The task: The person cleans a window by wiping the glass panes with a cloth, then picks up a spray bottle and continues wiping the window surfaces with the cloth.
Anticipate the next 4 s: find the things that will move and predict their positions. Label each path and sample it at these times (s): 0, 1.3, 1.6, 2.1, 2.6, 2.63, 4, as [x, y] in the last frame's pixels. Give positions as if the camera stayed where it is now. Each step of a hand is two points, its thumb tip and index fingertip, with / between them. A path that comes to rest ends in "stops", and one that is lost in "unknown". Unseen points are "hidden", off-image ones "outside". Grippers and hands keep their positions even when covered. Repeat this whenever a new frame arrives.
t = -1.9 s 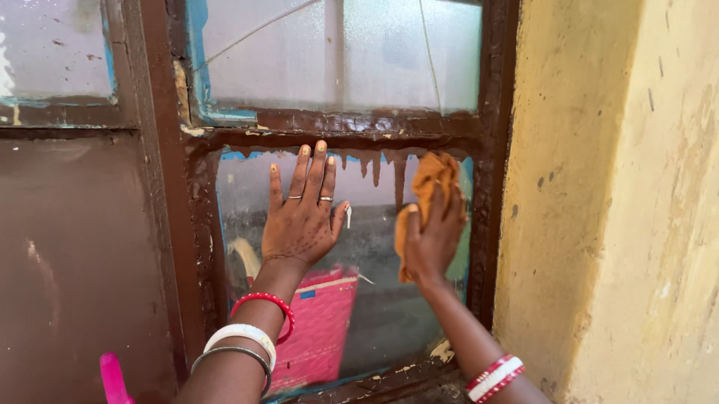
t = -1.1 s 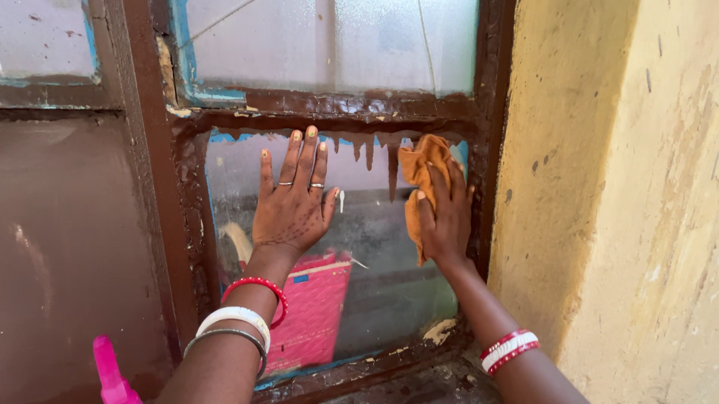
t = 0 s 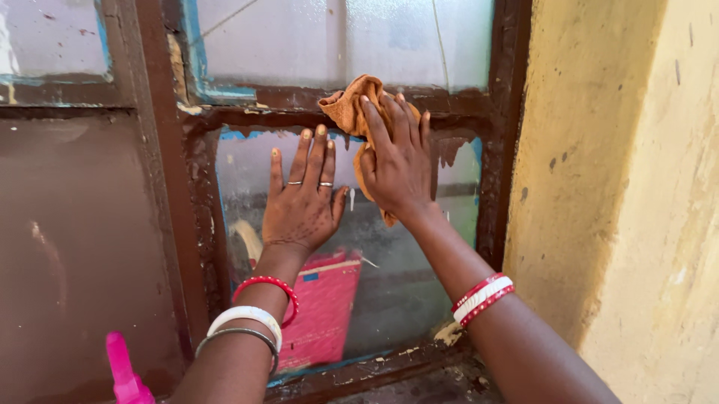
orange cloth: [372, 121] [369, 118] [326, 117] [430, 127] [447, 128] [448, 128] [472, 147]
left hand: [346, 189]/[329, 141] [345, 193]/[327, 148] [342, 198]/[322, 151] [345, 193]/[325, 146] [379, 172]/[362, 118] [382, 167]/[367, 114] [396, 163]/[375, 105]
right hand: [374, 152]/[370, 101] [369, 148]/[370, 100] [330, 148]/[324, 99] [436, 142]/[433, 101] [444, 148]/[458, 104] [445, 149]/[459, 105] [469, 167]/[480, 127]

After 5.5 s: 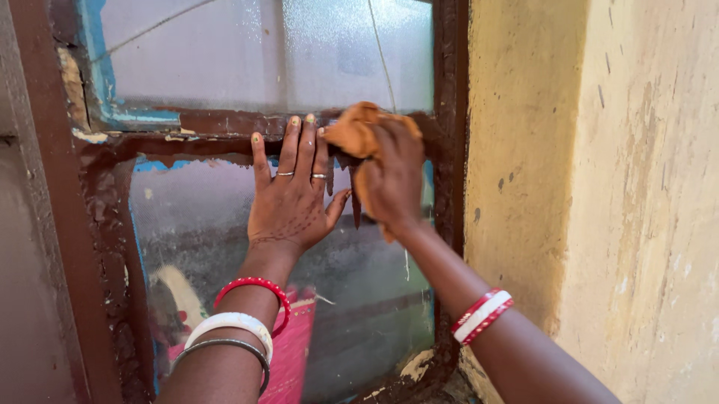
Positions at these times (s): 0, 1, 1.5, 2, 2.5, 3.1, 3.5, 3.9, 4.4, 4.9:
orange cloth: [373, 144] [407, 156] [413, 175] [417, 149] [420, 185] [415, 181] [355, 172] [381, 186] [417, 207] [353, 212]
left hand: [345, 191]/[318, 132] [346, 192]/[319, 129] [346, 193]/[319, 130] [346, 190]/[320, 130] [346, 195]/[320, 133] [345, 229]/[323, 172] [338, 234]/[320, 178] [344, 240]/[323, 184] [342, 259]/[321, 204] [336, 261]/[321, 207]
right hand: [375, 161]/[376, 126] [406, 175]/[415, 136] [419, 192]/[423, 155] [415, 170]/[422, 128] [420, 209]/[423, 170] [415, 199]/[421, 164] [356, 199]/[362, 159] [389, 214]/[385, 173] [414, 234]/[418, 196] [349, 247]/[354, 205]

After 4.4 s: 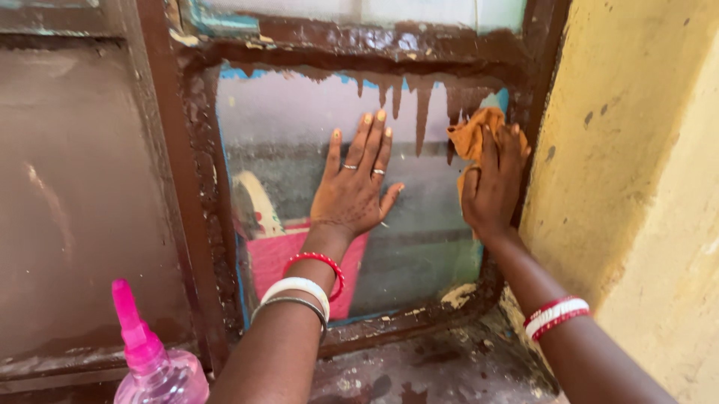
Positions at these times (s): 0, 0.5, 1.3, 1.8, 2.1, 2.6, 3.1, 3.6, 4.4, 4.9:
orange cloth: [483, 141] [416, 140] [477, 163] [419, 158] [459, 169] [464, 174] [351, 183] [290, 201] [416, 219] [386, 219]
left hand: [401, 185]/[386, 128] [395, 186]/[385, 132] [399, 198]/[384, 142] [401, 202]/[387, 141] [400, 206]/[385, 144] [331, 246]/[330, 191] [259, 214]/[239, 157] [252, 218]/[234, 163] [252, 215]/[230, 166] [252, 215]/[230, 167]
right hand: [476, 169]/[486, 129] [408, 174]/[418, 133] [472, 190]/[481, 151] [416, 191]/[423, 147] [462, 199]/[458, 157] [454, 199]/[465, 160] [344, 213]/[351, 167] [292, 231]/[286, 186] [410, 243]/[419, 202] [374, 237]/[393, 203]

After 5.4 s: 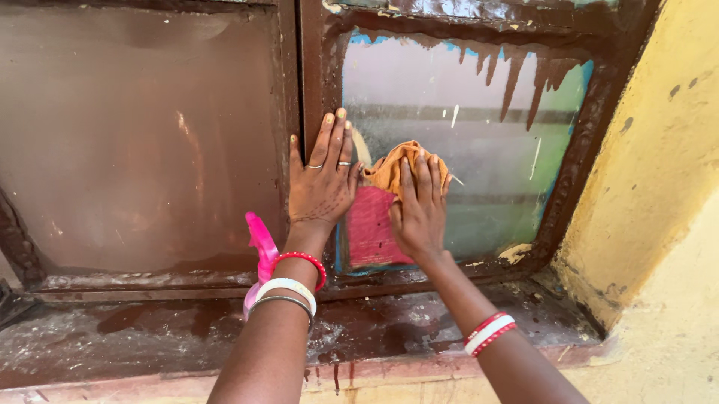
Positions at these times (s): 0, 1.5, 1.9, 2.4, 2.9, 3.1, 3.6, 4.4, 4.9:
orange cloth: [407, 173] [416, 99] [405, 128] [384, 167] [369, 106] [371, 149] [383, 174] [373, 186] [365, 145]
left hand: [360, 162]/[346, 123] [354, 166]/[344, 129] [355, 167]/[326, 125] [358, 197]/[327, 132] [369, 190]/[321, 128] [370, 190]/[320, 128] [365, 184]/[320, 127] [355, 180]/[313, 124] [352, 174]/[312, 121]
right hand: [401, 199]/[409, 158] [417, 126]/[416, 84] [390, 152]/[389, 117] [378, 192]/[362, 156] [364, 131]/[349, 90] [357, 178]/[347, 142] [367, 203]/[344, 181] [360, 213]/[340, 188] [351, 168]/[335, 131]

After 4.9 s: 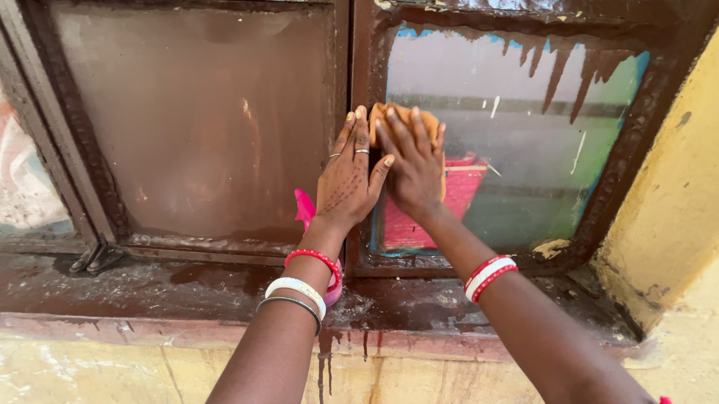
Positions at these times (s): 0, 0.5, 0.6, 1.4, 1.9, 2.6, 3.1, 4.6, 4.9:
orange cloth: [406, 132] [422, 153] [426, 145] [529, 132] [445, 166] [501, 195] [570, 195] [580, 168] [529, 133]
left hand: [392, 158]/[359, 109] [408, 165]/[376, 119] [417, 168]/[389, 121] [427, 183]/[414, 134] [434, 190]/[414, 134] [468, 212]/[461, 164] [475, 183]/[475, 142] stops
right hand: [391, 154]/[379, 119] [405, 185]/[386, 159] [413, 174]/[396, 145] [518, 151]/[523, 116] [428, 183]/[431, 155] [494, 212]/[485, 185] [557, 202]/[565, 178] [566, 171]/[585, 145] [511, 149]/[524, 115]

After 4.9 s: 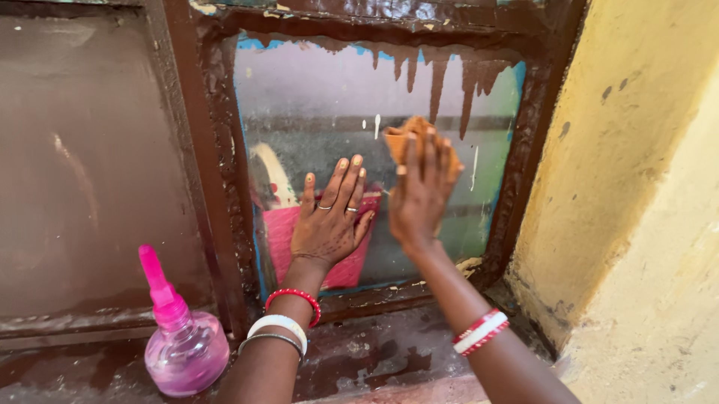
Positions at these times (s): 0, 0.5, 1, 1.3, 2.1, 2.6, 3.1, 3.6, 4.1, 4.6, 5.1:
orange cloth: [421, 151] [394, 144] [473, 143] [478, 182] [452, 204] [418, 191] [442, 177] [485, 174] [406, 99] [409, 97] [494, 119]
left hand: [371, 212]/[361, 169] [371, 213]/[359, 170] [371, 211]/[361, 170] [372, 212]/[361, 170] [364, 208]/[349, 166] [365, 206]/[348, 165] [364, 205]/[349, 164] [372, 157]/[349, 108] stops
right hand: [407, 169]/[413, 133] [393, 162]/[383, 131] [464, 156]/[469, 123] [466, 184]/[480, 158] [441, 209]/[444, 181] [403, 204]/[410, 175] [437, 187]/[436, 160] [479, 179]/[486, 153] [397, 119]/[397, 81] [409, 116]/[400, 78] [484, 123]/[497, 94]

